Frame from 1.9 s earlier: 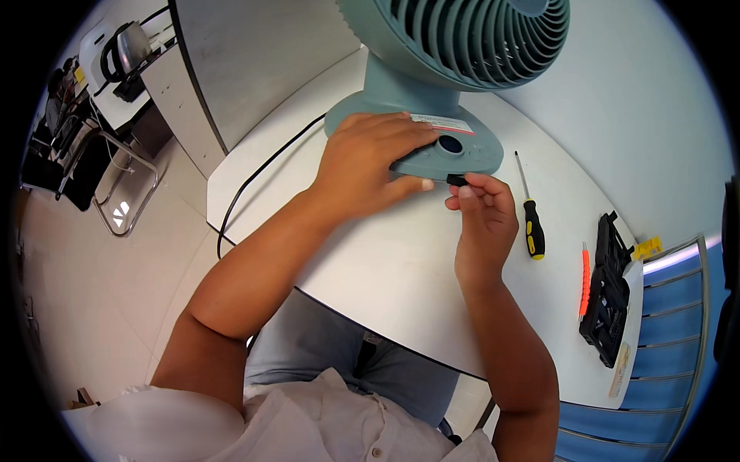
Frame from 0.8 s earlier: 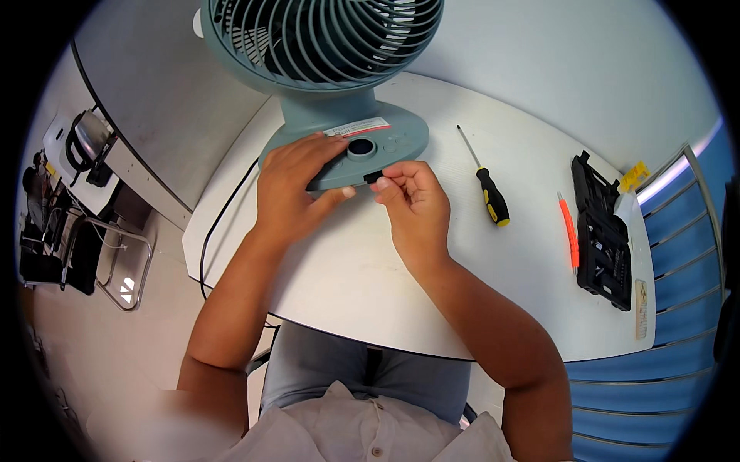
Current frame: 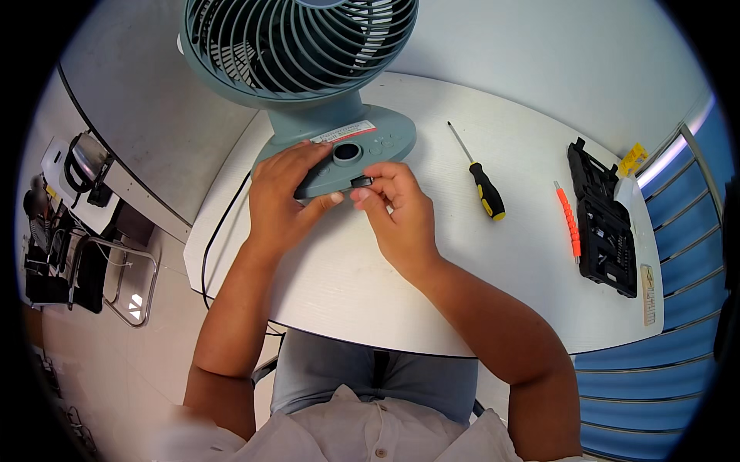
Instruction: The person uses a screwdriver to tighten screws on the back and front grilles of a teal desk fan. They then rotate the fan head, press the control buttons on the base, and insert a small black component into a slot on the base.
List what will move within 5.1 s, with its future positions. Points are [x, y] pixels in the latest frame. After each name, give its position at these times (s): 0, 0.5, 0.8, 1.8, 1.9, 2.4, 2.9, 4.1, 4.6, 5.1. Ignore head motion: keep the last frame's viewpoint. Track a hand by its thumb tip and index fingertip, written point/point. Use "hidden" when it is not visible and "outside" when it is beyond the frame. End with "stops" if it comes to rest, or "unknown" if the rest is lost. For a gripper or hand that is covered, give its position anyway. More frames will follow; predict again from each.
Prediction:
small black plastic component: [362, 182] [365, 182] [376, 183] [372, 181] [372, 180] [359, 187] [337, 245] [339, 259] [363, 204] [367, 182]
right hand: [360, 192]/[367, 175] [365, 189]/[374, 178] [370, 186]/[386, 185] [367, 187]/[380, 187] [367, 186]/[380, 186] [358, 195]/[364, 180] [360, 211]/[358, 205] [349, 260]/[344, 255] [368, 205]/[372, 200] [375, 190]/[380, 182]

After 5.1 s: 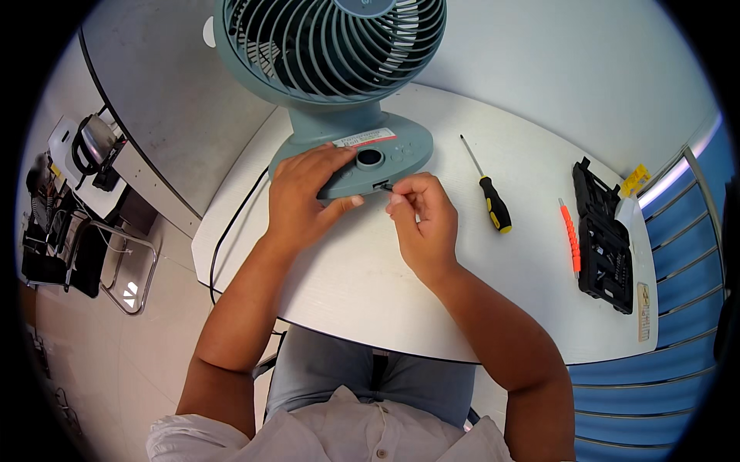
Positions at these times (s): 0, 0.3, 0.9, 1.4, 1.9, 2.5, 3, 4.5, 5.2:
right hand: [391, 196]/[397, 189] [391, 197]/[392, 193] [391, 202]/[389, 193] [379, 202]/[371, 193] [382, 197]/[373, 189] [386, 187]/[385, 178] [388, 189]/[383, 180] [389, 190]/[393, 184] [388, 190]/[387, 179]

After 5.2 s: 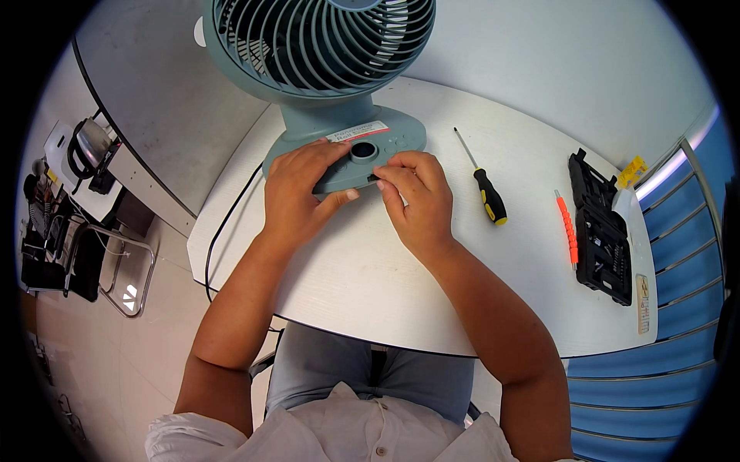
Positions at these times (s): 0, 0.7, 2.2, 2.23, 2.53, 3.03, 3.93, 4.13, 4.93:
teal desk fan: [324, 81] [324, 79] [324, 81] [324, 81] [323, 81] [323, 81] [329, 81] [327, 81] [355, 99]
small black plastic component: [373, 177] [402, 170] [375, 178] [375, 178] [389, 182] [384, 180] [528, 201] [521, 198] [518, 198]
left hand: [357, 197]/[348, 145] [355, 198]/[343, 145] [356, 196]/[346, 144] [356, 196]/[346, 144] [353, 196]/[345, 147] [355, 196]/[344, 147] [352, 199]/[344, 151] [350, 201]/[344, 152] [353, 237]/[371, 180]
right hand: [381, 183]/[380, 173] [395, 174]/[397, 165] [382, 183]/[389, 176] [383, 183]/[389, 176] [397, 183]/[398, 178] [394, 182]/[393, 176] [538, 200]/[529, 197] [531, 202]/[526, 197] [523, 203]/[525, 198]

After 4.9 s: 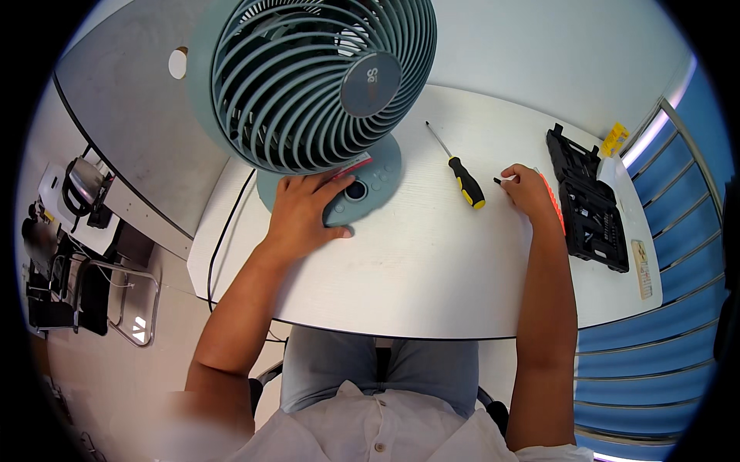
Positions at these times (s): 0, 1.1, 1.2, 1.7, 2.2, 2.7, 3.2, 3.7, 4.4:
teal desk fan: [321, 110] [307, 103] stops
left hand: [340, 239]/[348, 182] [313, 199]/[311, 167] [299, 182]/[292, 159] [269, 164]/[267, 154] [276, 169]/[269, 151] [337, 205]/[331, 179] [338, 203]/[327, 187] [339, 202]/[335, 181] [326, 200]/[333, 182]

